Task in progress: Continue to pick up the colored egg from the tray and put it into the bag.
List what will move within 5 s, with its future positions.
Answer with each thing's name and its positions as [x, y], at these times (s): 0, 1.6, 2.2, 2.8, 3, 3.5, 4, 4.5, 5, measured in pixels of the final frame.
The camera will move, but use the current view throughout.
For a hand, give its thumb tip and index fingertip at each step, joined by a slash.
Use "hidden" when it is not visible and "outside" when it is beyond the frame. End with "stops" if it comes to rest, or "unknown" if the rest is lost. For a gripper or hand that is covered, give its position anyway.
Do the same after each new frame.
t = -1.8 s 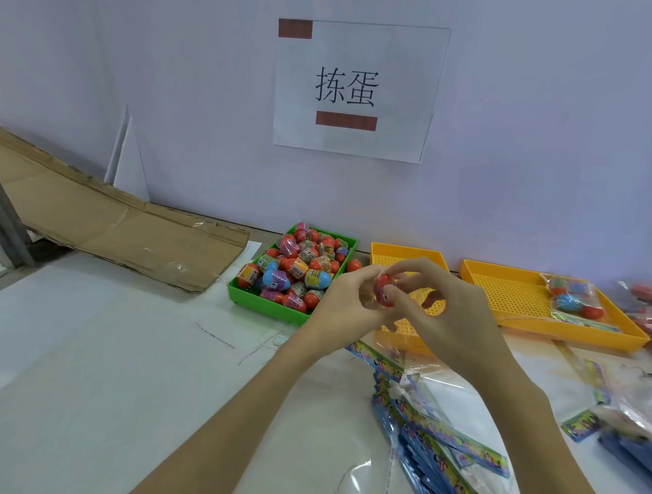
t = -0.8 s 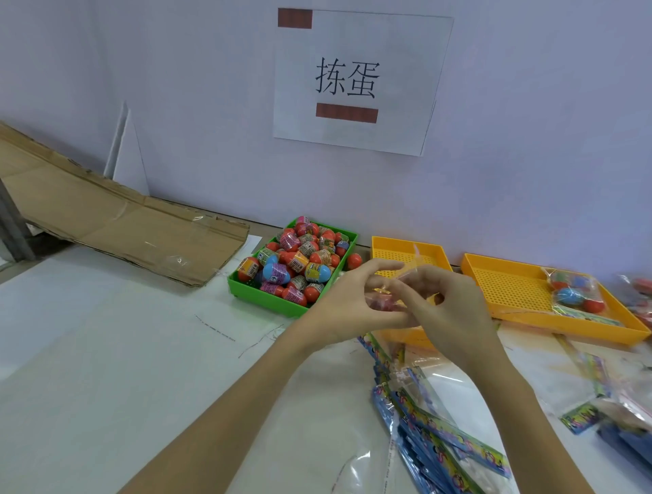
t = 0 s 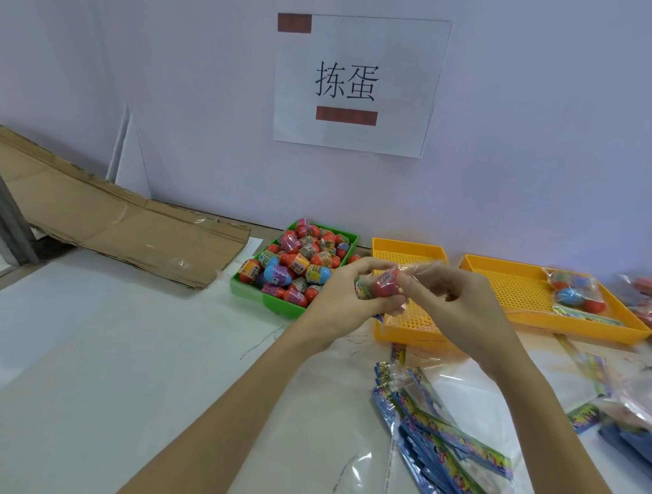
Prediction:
clear plastic bag with colorful header: [393, 292] [398, 278] [381, 283] [384, 288] stops
red toy egg with pink wrapper: [385, 284] hidden [363, 279] [365, 277] [363, 274] [360, 272] [369, 278] [367, 279] [365, 272]
blue toy egg with yellow-green wrapper: [319, 274] [336, 236] [426, 251] [408, 268] [410, 273] [407, 282] [406, 282] [405, 287] [399, 287]
left hand: [404, 297]/[399, 262] [376, 289]/[384, 290] [385, 279]/[387, 259] [383, 279]/[387, 257] [383, 275]/[388, 257] [382, 272]/[385, 259] [389, 286]/[393, 266] [385, 287]/[393, 262] [382, 276]/[390, 256]
right hand: [401, 278]/[401, 283] [319, 236]/[328, 223] [431, 250]/[435, 236] [412, 259]/[413, 254] [419, 258]/[411, 251] [406, 277]/[418, 270] [414, 273]/[419, 269] [416, 269]/[415, 271] [412, 267]/[416, 271]

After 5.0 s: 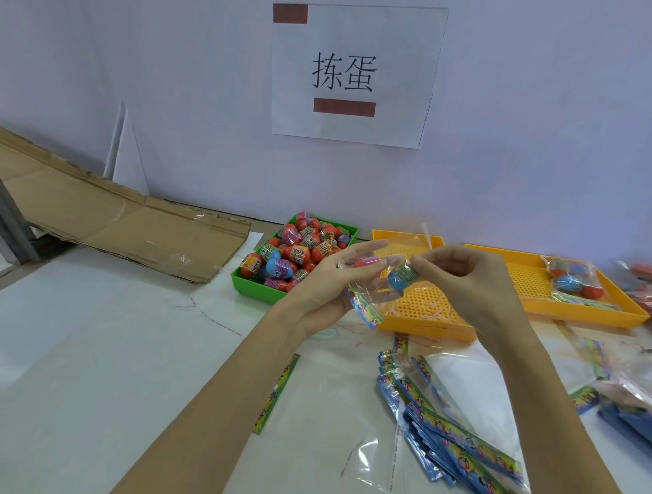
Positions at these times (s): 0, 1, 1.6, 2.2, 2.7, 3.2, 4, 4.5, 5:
clear plastic bag with colorful header: [385, 279] [393, 264] [389, 258] [388, 278] [396, 274] [368, 299] [379, 280] [384, 271] [385, 270]
red toy egg with pink wrapper: [367, 263] [391, 258] [396, 248] [370, 262] [381, 278] [379, 280] [375, 283] [373, 280] [371, 279]
blue toy egg with yellow-green wrapper: [401, 276] [409, 277] [391, 269] [383, 290] [402, 287] [400, 286] [397, 285] [396, 282] [394, 280]
red toy egg with brown wrapper: hidden hidden hidden hidden hidden [359, 237] [402, 234] [412, 231] [417, 240]
left hand: [384, 266]/[391, 247] [395, 277]/[397, 267] [389, 255]/[396, 265] [389, 256]/[393, 264] [409, 291]/[399, 251] [370, 287]/[371, 284] [404, 285]/[391, 271] [407, 291]/[390, 263] [403, 287]/[387, 265]
right hand: [414, 256]/[418, 261] [425, 259]/[424, 263] [403, 271]/[407, 270] [400, 266]/[390, 261] [415, 264]/[397, 270] [350, 231]/[326, 221] [403, 240]/[400, 221] [410, 238]/[419, 208] [412, 246]/[426, 229]

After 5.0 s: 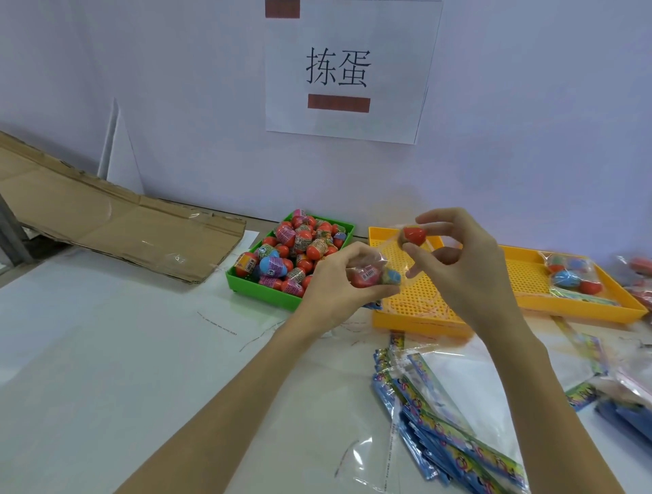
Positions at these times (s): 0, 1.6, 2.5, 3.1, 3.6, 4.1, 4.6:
clear plastic bag with colorful header: [381, 267] [375, 260] [367, 265] [372, 273] [372, 276] [373, 268] [382, 283]
red toy egg with pink wrapper: [367, 276] hidden hidden hidden [360, 289] [360, 285] [369, 304]
blue toy egg with yellow-green wrapper: [390, 277] [381, 284] [374, 283] [375, 286] [382, 297] [385, 284] [394, 301]
red toy egg with brown wrapper: [413, 236] [357, 256] [359, 255] [355, 254] [351, 254] [362, 262] [364, 278]
blue toy egg with purple wrapper: [272, 267] [272, 263] [400, 240] [391, 250] [394, 268] [387, 255] [387, 271]
left hand: [399, 285]/[382, 262] [346, 281]/[340, 271] [375, 251]/[376, 244] [372, 246]/[381, 248] [379, 248]/[384, 239] [375, 236]/[379, 241] [362, 243]/[360, 240]
right hand: [407, 243]/[421, 225] [269, 270]/[266, 251] [399, 245]/[391, 222] [398, 250]/[391, 234] [401, 248]/[390, 249] [401, 245]/[400, 248] [401, 245]/[398, 251]

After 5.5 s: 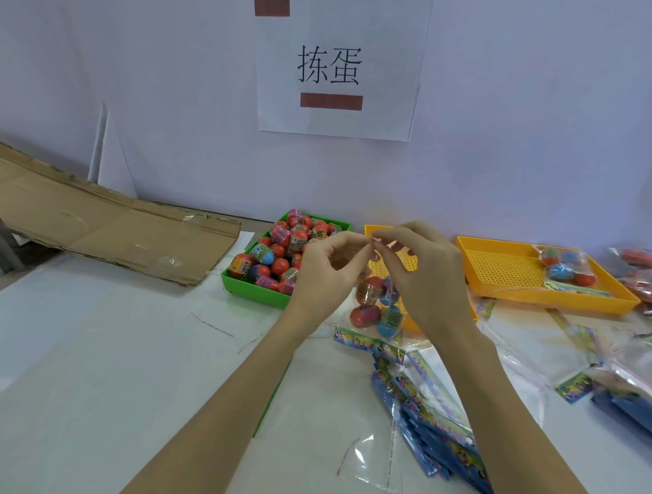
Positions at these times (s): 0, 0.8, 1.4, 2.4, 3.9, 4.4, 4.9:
clear plastic bag with colorful header: [374, 304] [360, 312] [360, 313] [344, 294] [359, 298] [360, 286] [356, 275]
red toy egg with pink wrapper: [365, 316] [349, 318] [344, 319] [331, 308] [348, 300] [346, 293] [343, 285]
blue toy egg with yellow-green wrapper: [390, 322] [366, 330] [365, 334] [353, 313] [367, 315] [366, 304] [366, 291]
red toy egg with brown wrapper: [370, 290] [365, 294] [358, 298] [335, 286] [355, 288] [351, 281] [353, 266]
blue toy egg with purple wrapper: [390, 291] [378, 300] [378, 304] [359, 283] [379, 292] [375, 280] [373, 265]
left hand: [366, 249]/[374, 247] [371, 254]/[378, 255] [374, 256]/[377, 263] [339, 245]/[344, 250] [356, 249]/[359, 253] [346, 242]/[352, 245] [339, 226]/[344, 228]
right hand: [382, 243]/[378, 235] [385, 247]/[380, 247] [385, 252]/[382, 256] [473, 274]/[468, 273] [436, 264]/[408, 270] [404, 252]/[387, 256] [393, 249]/[383, 249]

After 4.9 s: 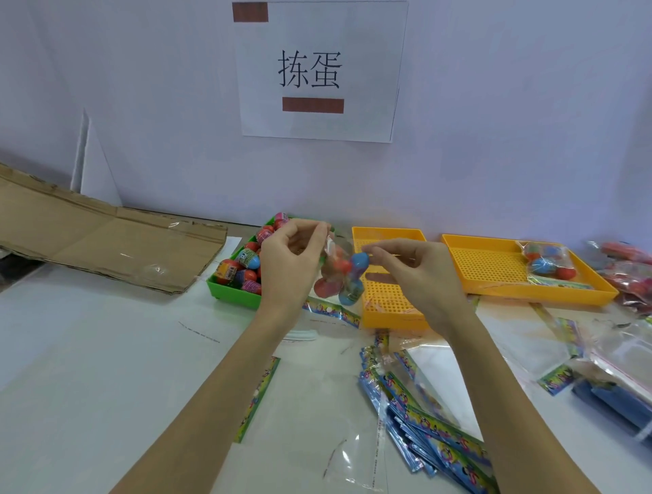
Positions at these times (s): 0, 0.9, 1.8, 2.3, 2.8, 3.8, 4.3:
clear plastic bag with colorful header: [340, 277] [373, 289] [372, 288] [363, 284] [358, 273] [353, 275] [367, 276]
red toy egg with pink wrapper: [327, 287] [363, 303] [363, 301] [352, 298] [357, 286] [353, 294] [358, 293]
blue toy egg with yellow-green wrapper: [350, 292] [387, 299] [387, 296] [376, 294] [369, 266] [362, 271] [380, 283]
red toy egg with brown wrapper: [337, 268] [354, 278] [355, 279] [345, 275] [334, 277] [329, 286] [344, 270]
blue toy egg with purple wrapper: [357, 266] [377, 270] [376, 270] [368, 266] [344, 258] [336, 263] [364, 256]
left hand: [322, 229]/[327, 230] [337, 257]/[341, 251] [340, 257]/[343, 253] [341, 256]/[332, 251] [342, 237]/[337, 237] [335, 229]/[326, 245] [326, 217]/[337, 236]
right hand: [376, 249]/[366, 250] [401, 249]/[396, 247] [409, 248]/[394, 258] [394, 253]/[390, 245] [383, 231]/[371, 229] [386, 229]/[365, 257] [378, 243]/[374, 244]

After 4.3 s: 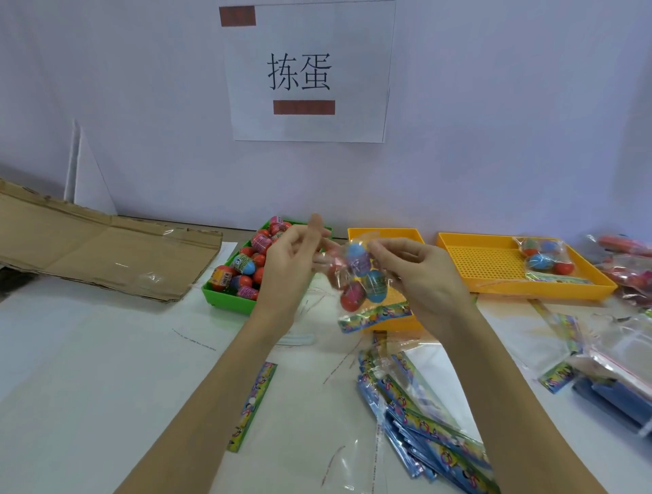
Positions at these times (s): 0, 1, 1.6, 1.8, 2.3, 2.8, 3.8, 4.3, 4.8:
clear plastic bag with colorful header: [362, 279] [353, 273] [367, 288] [354, 270] [352, 271] [350, 255] [341, 268] [343, 262] [326, 259]
red toy egg with pink wrapper: [352, 296] [342, 287] [358, 306] [360, 289] [362, 285] [360, 261] [333, 257] [336, 252] [320, 262]
blue toy egg with yellow-green wrapper: [375, 285] [367, 284] [375, 295] [363, 262] [362, 258] [345, 243] [330, 283] [331, 276] [332, 257]
red toy egg with brown wrapper: [338, 273] [337, 260] [343, 287] [340, 286] [334, 284] [343, 276] [359, 262] [360, 258] [358, 264]
blue toy egg with purple wrapper: [358, 259] [358, 252] [359, 274] [340, 259] [330, 261] [326, 265] [361, 285] [362, 281] [362, 264]
left hand: [317, 221]/[331, 239] [320, 235]/[322, 237] [354, 251]/[355, 250] [336, 239]/[332, 239] [319, 230]/[326, 245] [311, 243]/[317, 236] [321, 236]/[325, 244] [314, 226]/[322, 235] [319, 235]/[334, 246]
right hand: [371, 245]/[367, 246] [375, 233]/[381, 237] [377, 230]/[362, 243] [366, 249]/[363, 257] [382, 229]/[366, 254] [365, 245]/[357, 252] [372, 244]/[359, 253] [377, 242]/[367, 243] [359, 252]/[350, 242]

